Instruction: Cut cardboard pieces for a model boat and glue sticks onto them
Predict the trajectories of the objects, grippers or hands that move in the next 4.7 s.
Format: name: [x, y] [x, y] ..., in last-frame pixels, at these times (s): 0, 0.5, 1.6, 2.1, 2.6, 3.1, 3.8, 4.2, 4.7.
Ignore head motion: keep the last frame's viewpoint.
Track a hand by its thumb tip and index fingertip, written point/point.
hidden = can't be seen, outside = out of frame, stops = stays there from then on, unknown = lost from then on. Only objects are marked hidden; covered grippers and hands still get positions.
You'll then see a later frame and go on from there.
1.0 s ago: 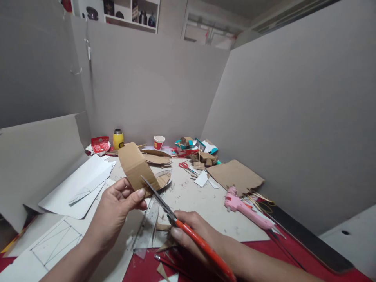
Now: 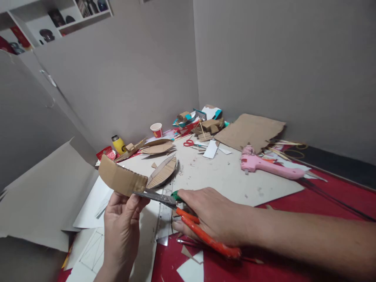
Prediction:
brown cardboard strip: [122, 179] [121, 182] [124, 185] [120, 183] [136, 205] [140, 200] [133, 197] [136, 202] [136, 206]
large scissors with orange and green handles: [176, 204] [177, 205] [178, 203] [180, 197] [184, 201] [186, 199] [188, 187] [187, 194] [188, 197]
left hand: [138, 191]/[132, 180] [140, 191]/[135, 184] [141, 193]/[134, 184] [110, 184]/[107, 169] [132, 221]/[133, 189] [137, 214]/[133, 189] [134, 206]/[131, 189] [137, 210]/[135, 197] [133, 204]/[133, 192]
right hand: [174, 224]/[187, 213] [176, 221]/[188, 210] [177, 219]/[188, 206] [181, 209]/[192, 200] [191, 209]/[199, 198] [195, 210]/[201, 196] [195, 195]/[202, 185] [195, 203]/[202, 190] [195, 207]/[204, 195]

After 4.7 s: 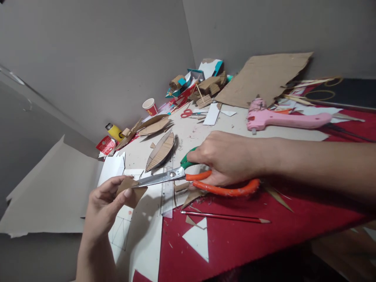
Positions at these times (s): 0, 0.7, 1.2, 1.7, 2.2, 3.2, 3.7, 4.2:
brown cardboard strip: [132, 192] [94, 179] [87, 186] [92, 185] [91, 185] [91, 186] [118, 190] [127, 198]
large scissors with orange and green handles: [184, 173] [183, 161] [180, 184] [179, 185] [178, 184] [178, 185] [181, 163] [183, 172]
left hand: [129, 191]/[127, 179] [113, 185]/[111, 181] [116, 187]/[119, 188] [123, 188]/[126, 190] [122, 191]/[125, 192] [121, 189]/[124, 191] [113, 182]/[110, 183] [125, 187]/[126, 183]
right hand: [192, 181]/[201, 168] [187, 178]/[203, 167] [184, 207]/[204, 199] [181, 209]/[206, 201] [182, 209]/[202, 201] [181, 208]/[198, 200] [182, 182]/[199, 169] [188, 187]/[202, 172]

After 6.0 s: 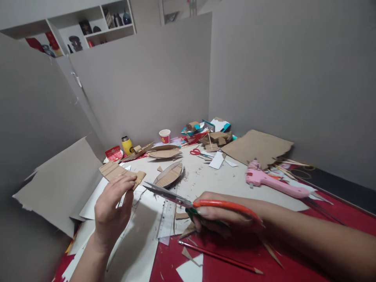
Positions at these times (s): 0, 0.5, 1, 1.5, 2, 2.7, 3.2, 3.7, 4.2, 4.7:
brown cardboard strip: [120, 173] [122, 171] [121, 171] [121, 175] [134, 199] [138, 212] [137, 224] [140, 226] [143, 225] [136, 225]
large scissors with orange and green handles: [192, 205] [194, 203] [195, 203] [193, 202] [192, 195] [193, 207] [195, 217] [194, 221] [193, 220] [194, 211]
left hand: [132, 192]/[137, 186] [135, 193]/[143, 189] [136, 195]/[145, 192] [135, 194]/[144, 187] [134, 185]/[133, 181] [144, 198]/[143, 196] [146, 207]/[146, 209] [146, 210]/[149, 213] [147, 209]/[145, 213] [144, 213]/[147, 213]
right hand: [199, 210]/[204, 235] [198, 208]/[214, 230] [200, 209]/[213, 229] [200, 218]/[220, 220] [194, 211]/[206, 211] [196, 223]/[212, 214] [202, 237]/[212, 228] [198, 241]/[211, 231] [196, 241]/[210, 228] unknown

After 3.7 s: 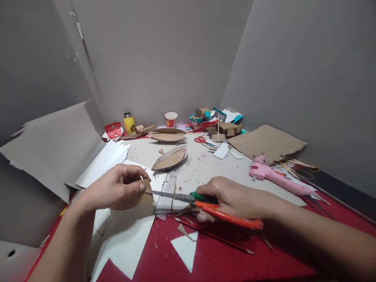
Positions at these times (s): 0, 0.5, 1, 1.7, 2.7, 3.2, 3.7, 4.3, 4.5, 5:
brown cardboard strip: [141, 200] [143, 198] [135, 198] [140, 182] [125, 152] [124, 151] [129, 149] [136, 153] [138, 168] [138, 191]
large scissors with orange and green handles: [194, 201] [194, 200] [195, 192] [197, 182] [200, 196] [204, 196] [196, 195] [201, 190] [204, 180] [197, 184]
left hand: [149, 185]/[151, 188] [150, 184]/[146, 188] [145, 188]/[148, 189] [146, 171]/[144, 173] [142, 169]/[150, 170] [142, 169]/[151, 171] [142, 168]/[152, 168] [136, 159]/[135, 156] [129, 151]/[123, 152] [147, 166]/[147, 168]

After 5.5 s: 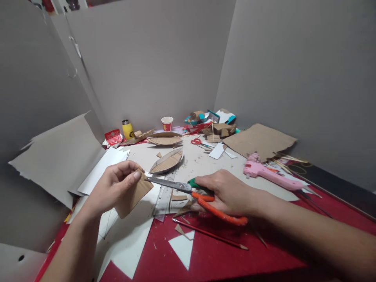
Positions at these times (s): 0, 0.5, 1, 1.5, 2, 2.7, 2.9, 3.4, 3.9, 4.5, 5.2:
brown cardboard strip: [134, 196] [134, 201] [131, 156] [110, 158] [119, 154] [130, 156] [130, 156] [133, 157] [134, 159] stops
large scissors with orange and green handles: [192, 190] [195, 185] [193, 173] [178, 185] [189, 190] [189, 195] [191, 196] [195, 201] [195, 205] [192, 202] [191, 203]
left hand: [143, 174]/[143, 176] [147, 178]/[146, 183] [113, 157]/[113, 154] [133, 159]/[134, 158] [134, 162]/[138, 158] [143, 167]/[146, 162] [144, 169]/[147, 164] [148, 172]/[150, 168] [149, 173]/[151, 169] [153, 175]/[153, 172] [152, 175]/[152, 172]
right hand: [193, 205]/[205, 197] [197, 196]/[210, 186] [190, 183]/[206, 184] [175, 198]/[190, 200] [187, 204]/[200, 205] [189, 207]/[201, 215] [190, 208]/[203, 216] [192, 215]/[207, 222] [191, 215]/[207, 225] [190, 216]/[200, 221] [189, 214]/[203, 221]

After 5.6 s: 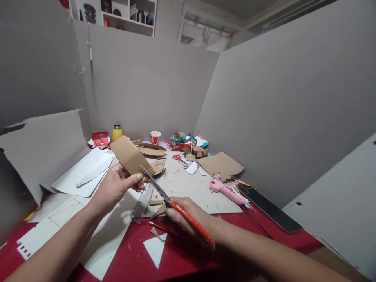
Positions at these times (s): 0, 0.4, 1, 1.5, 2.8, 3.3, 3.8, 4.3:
brown cardboard strip: [130, 157] [131, 157] [131, 157] [117, 151] [127, 158] [127, 157] [122, 155] [120, 159]
large scissors with orange and green handles: [170, 203] [170, 204] [169, 203] [166, 198] [164, 192] [163, 190] [161, 187] [158, 191]
left hand: [145, 175]/[143, 172] [144, 175]/[141, 170] [143, 174]/[140, 168] [132, 164]/[128, 161] [143, 169]/[136, 160] [142, 168]/[137, 158] [140, 167]/[132, 155] [140, 167]/[133, 159]
right hand: [167, 211]/[173, 219] [167, 212]/[173, 220] [167, 210]/[174, 220] [162, 210]/[170, 211] [160, 205]/[169, 199] [160, 202]/[169, 197] [157, 200]/[166, 192] [156, 199]/[165, 194]

